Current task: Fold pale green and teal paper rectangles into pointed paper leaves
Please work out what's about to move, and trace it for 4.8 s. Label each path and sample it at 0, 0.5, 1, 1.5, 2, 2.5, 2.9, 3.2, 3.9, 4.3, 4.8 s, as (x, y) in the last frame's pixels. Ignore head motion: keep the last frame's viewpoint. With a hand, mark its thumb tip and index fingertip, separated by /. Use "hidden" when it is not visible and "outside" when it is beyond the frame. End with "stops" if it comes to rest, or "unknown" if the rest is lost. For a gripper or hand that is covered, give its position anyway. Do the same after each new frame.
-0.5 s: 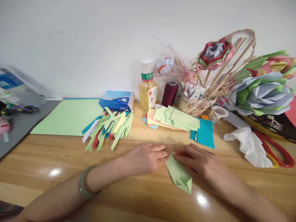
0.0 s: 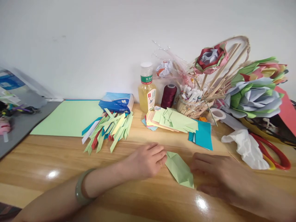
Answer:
pale green folded paper leaf: (179, 169) (176, 156) (175, 156) (176, 155) (176, 155) (176, 155) (176, 156) (176, 156) (174, 152) (171, 154) (172, 153)
left hand: (164, 161)/(166, 158) (164, 162)/(159, 164) (165, 159)/(162, 165) (171, 163)/(169, 163) (168, 157)/(168, 162) (165, 158)/(166, 161) (163, 157)/(167, 158) (173, 161)/(168, 155) (158, 153)/(163, 150) (166, 159)/(170, 148) (168, 160)/(167, 151)
right hand: (197, 178)/(195, 175) (192, 156)/(185, 154) (189, 157)/(188, 163) (189, 154)/(190, 163) (188, 155)/(190, 162) (188, 155)/(189, 161) (191, 156)/(191, 158) (188, 158)/(185, 163) (197, 172)/(194, 182) (187, 158)/(175, 153) (183, 157)/(176, 152)

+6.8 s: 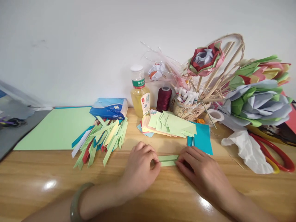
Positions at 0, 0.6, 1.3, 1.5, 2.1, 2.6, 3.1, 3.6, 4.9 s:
left hand: (156, 161)/(157, 166) (156, 161)/(160, 159) (160, 166)/(167, 159) (160, 163)/(168, 154) (160, 169)/(159, 172) (159, 159)/(163, 161) (155, 159)/(158, 165) (153, 161)/(161, 159) (155, 182)/(151, 179)
right hand: (178, 160)/(182, 166) (184, 169)/(172, 165) (183, 171)/(173, 166) (181, 169)/(172, 165) (184, 167)/(173, 164) (177, 157)/(175, 161) (174, 154)/(177, 159) (175, 154)/(176, 158) (191, 173)/(179, 155)

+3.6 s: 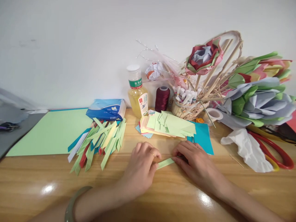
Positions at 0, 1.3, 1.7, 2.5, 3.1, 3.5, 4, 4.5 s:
pale green folded paper leaf: (165, 163) (165, 160) (167, 160) (131, 121) stops
teal paper rectangle: (203, 138) (203, 138) (203, 138) (203, 138) (203, 138) (203, 138) (194, 128) (198, 137)
stack of pale green paper rectangles: (172, 124) (172, 124) (172, 124) (172, 124) (168, 125) (169, 129) (171, 130) (175, 134)
left hand: (152, 162)/(160, 160) (155, 184)/(150, 181) (148, 169)/(150, 176) (150, 153)/(146, 149) (156, 164)/(156, 157) (155, 163)/(158, 154) (155, 164)/(158, 154) (165, 172)/(169, 160)
right hand: (175, 154)/(176, 159) (192, 174)/(179, 156) (196, 167)/(183, 153) (189, 156)/(180, 145) (191, 141)/(179, 133) (183, 141)/(184, 129) (193, 142)/(193, 130) (201, 144)/(194, 130)

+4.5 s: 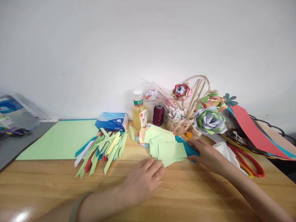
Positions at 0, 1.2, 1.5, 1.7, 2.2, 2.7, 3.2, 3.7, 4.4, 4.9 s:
teal paper rectangle: (188, 148) (174, 171) (182, 184) (181, 187) (187, 185) (172, 176) (166, 175) (163, 171) (165, 166) (165, 165)
left hand: (159, 178)/(163, 168) (145, 156)/(150, 154) (159, 180)/(164, 180) (163, 196)/(164, 174) (163, 198)/(163, 182) (157, 185)/(163, 178) (153, 181)/(155, 183) (152, 177)/(153, 178) (151, 173)/(153, 178) (150, 173)/(152, 179)
right hand: (191, 155)/(185, 142) (174, 167)/(165, 168) (172, 176)/(166, 176) (174, 176)/(164, 175) (175, 172)/(167, 172) (170, 180)/(167, 180) (176, 179)/(175, 185) (180, 175)/(180, 181) (181, 174)/(185, 180) (183, 176)/(187, 183)

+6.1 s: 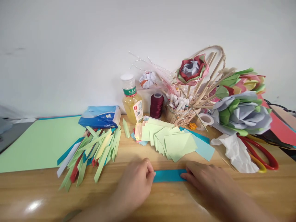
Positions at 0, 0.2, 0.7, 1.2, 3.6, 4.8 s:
teal paper rectangle: (169, 176) (169, 175) (171, 176) (168, 173) (159, 164) (161, 182)
left hand: (150, 171)/(150, 177) (148, 172)/(150, 174) (149, 172)/(152, 175) (154, 190)/(167, 177) (157, 179)/(154, 166) (151, 174)/(154, 169)
right hand: (186, 172)/(191, 179) (186, 170)/(192, 173) (171, 209)/(158, 186) (183, 205)/(171, 180) unknown

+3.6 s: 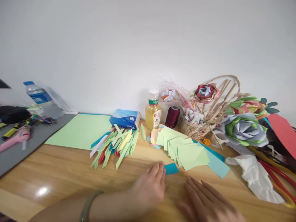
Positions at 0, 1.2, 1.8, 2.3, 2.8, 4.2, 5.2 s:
teal paper rectangle: (169, 169) (171, 182) (170, 179) (175, 177) (175, 174) (173, 173) (182, 183)
left hand: (166, 183)/(164, 170) (162, 174)/(165, 171) (161, 180)/(166, 172) (160, 185)/(165, 181) (159, 182)/(164, 185) (164, 195)/(168, 193) (163, 196)/(166, 191)

